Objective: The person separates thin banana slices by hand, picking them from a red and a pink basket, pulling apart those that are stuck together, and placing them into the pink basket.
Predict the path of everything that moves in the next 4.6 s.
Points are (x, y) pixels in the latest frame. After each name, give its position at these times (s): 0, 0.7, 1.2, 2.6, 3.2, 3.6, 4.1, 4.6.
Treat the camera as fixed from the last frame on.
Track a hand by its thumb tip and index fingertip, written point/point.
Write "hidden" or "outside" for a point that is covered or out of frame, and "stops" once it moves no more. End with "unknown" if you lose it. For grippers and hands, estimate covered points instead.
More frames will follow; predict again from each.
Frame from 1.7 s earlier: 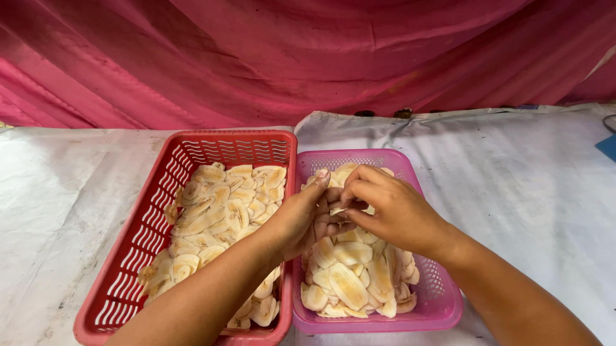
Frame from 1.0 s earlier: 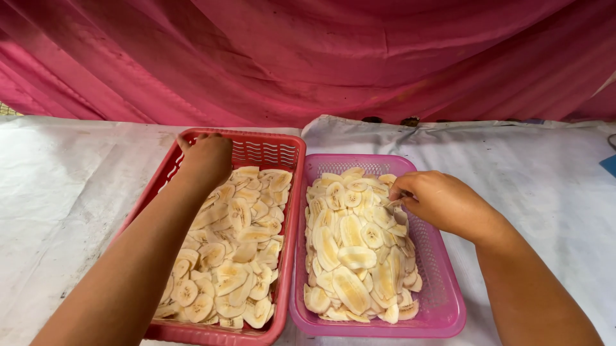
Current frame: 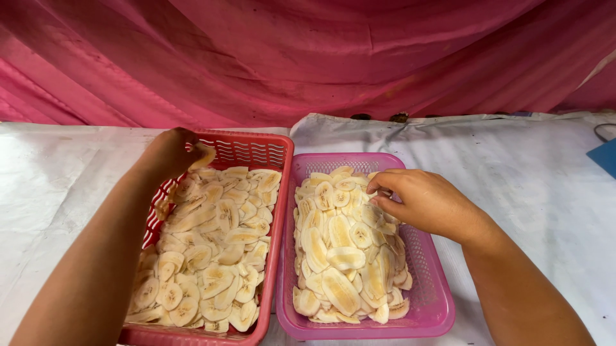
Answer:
clump of stuck banana slices: hidden hidden hidden hidden hidden hidden (215, 217) (217, 156)
oval banana slice: (202, 157) (337, 196) (372, 217) (401, 278) stops
left hand: (206, 151)/(200, 144) (333, 171)/(338, 178) (319, 168)/(323, 175) (243, 206)/(250, 189) (240, 220)/(254, 202) (239, 213)/(249, 217) (231, 206)/(232, 203) (208, 149)/(213, 144)
right hand: (374, 200)/(370, 189) (351, 182)/(348, 176) (387, 205)/(377, 199) (382, 225)/(373, 201) (381, 227)/(372, 201) (379, 230)/(369, 204) (376, 233)/(366, 208) (368, 230)/(352, 210)

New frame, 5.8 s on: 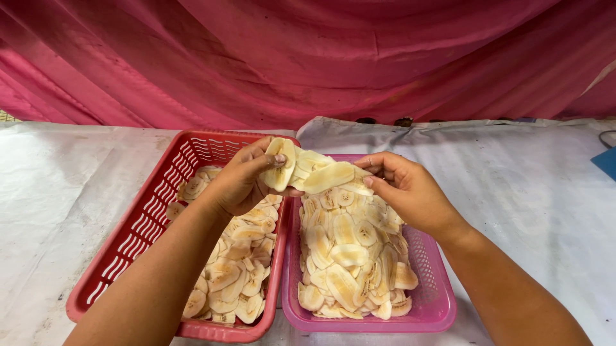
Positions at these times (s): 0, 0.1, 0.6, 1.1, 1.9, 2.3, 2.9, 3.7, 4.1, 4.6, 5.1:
clump of stuck banana slices: (306, 169) (304, 167) (308, 184) (338, 206) (299, 177) (302, 183) (316, 185) (312, 177) (318, 184) (334, 216) (312, 179)
long banana slice: hidden hidden hidden hidden (377, 226) (366, 262) stops
long banana slice: hidden hidden hidden hidden hidden hidden hidden (376, 163) (369, 218) stops
left hand: (284, 157)/(297, 148) (280, 154)/(294, 146) (305, 173)/(309, 165) (342, 203)/(347, 191) (294, 175)/(301, 159) (299, 178)/(309, 164) (311, 182)/(320, 166) (303, 175)/(312, 159) (301, 181)/(319, 164) (323, 203)/(344, 197) (294, 170)/(312, 159)
right hand: (364, 180)/(353, 168) (368, 178)/(357, 167) (381, 179)/(367, 164) (357, 200)/(341, 181) (381, 212)/(361, 204) (355, 229)/(353, 205) (342, 206)/(340, 184) (388, 166)/(382, 152) (376, 196)/(373, 185) (345, 205)/(342, 194) (397, 171)/(389, 166)

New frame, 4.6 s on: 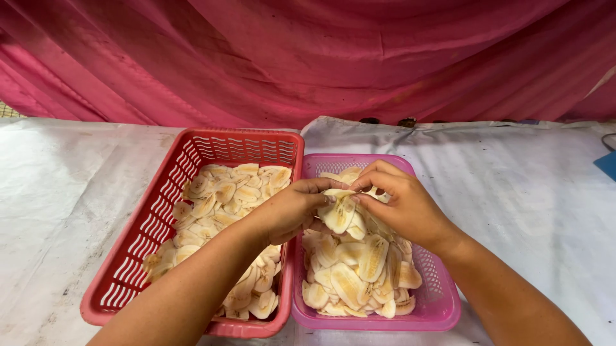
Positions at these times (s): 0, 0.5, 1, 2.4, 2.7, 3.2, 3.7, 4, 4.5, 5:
clump of stuck banana slices: (341, 211) (319, 173) (328, 183) (308, 172) (332, 190) (344, 198) (329, 182) (325, 182) (341, 197) (336, 203)
pale banana slice: hidden hidden hidden hidden hidden hidden (370, 192) (390, 264) (383, 276) (383, 276)
left hand: (330, 198)/(351, 193) (301, 165)/(320, 154) (316, 186)/(331, 164) (300, 165)/(308, 155) (321, 182)/(333, 171) (338, 199)/(351, 179) (319, 178)/(330, 161) (315, 180)/(324, 157) (335, 201)/(342, 174) (337, 213)/(343, 177)
right hand: (353, 201)/(351, 190) (406, 168)/(398, 162) (376, 175)/(368, 162) (363, 278)/(350, 270) (349, 236)/(346, 216) (353, 226)/(353, 216) (395, 193)/(387, 189) (406, 255)/(398, 258) (354, 225)/(354, 199) (381, 210)/(374, 199)

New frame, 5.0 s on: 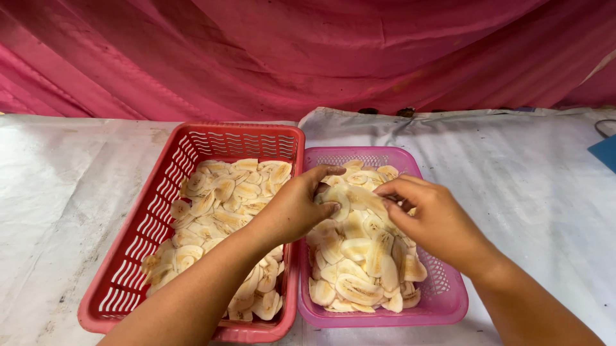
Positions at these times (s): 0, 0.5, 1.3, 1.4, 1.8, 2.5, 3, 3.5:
clump of stuck banana slices: (337, 199) (328, 185) (353, 204) (352, 205) (352, 190) (349, 197) (333, 195) (333, 191)
yellow-centred banana slice: (366, 200) (362, 256) stops
left hand: (339, 209)/(344, 172) (316, 189)/(330, 163) (345, 216)/(370, 182) (342, 218)/(367, 190) (340, 207)/(359, 178) (338, 206)/(358, 176) (335, 200)/(349, 164) (340, 194)/(346, 157)
right hand: (384, 205)/(377, 195) (370, 242)/(366, 231) (362, 210)/(368, 196) (364, 209)/(368, 200) (365, 214)/(369, 210) (363, 208)/(363, 193) (387, 210)/(379, 199) (369, 211)/(367, 213)

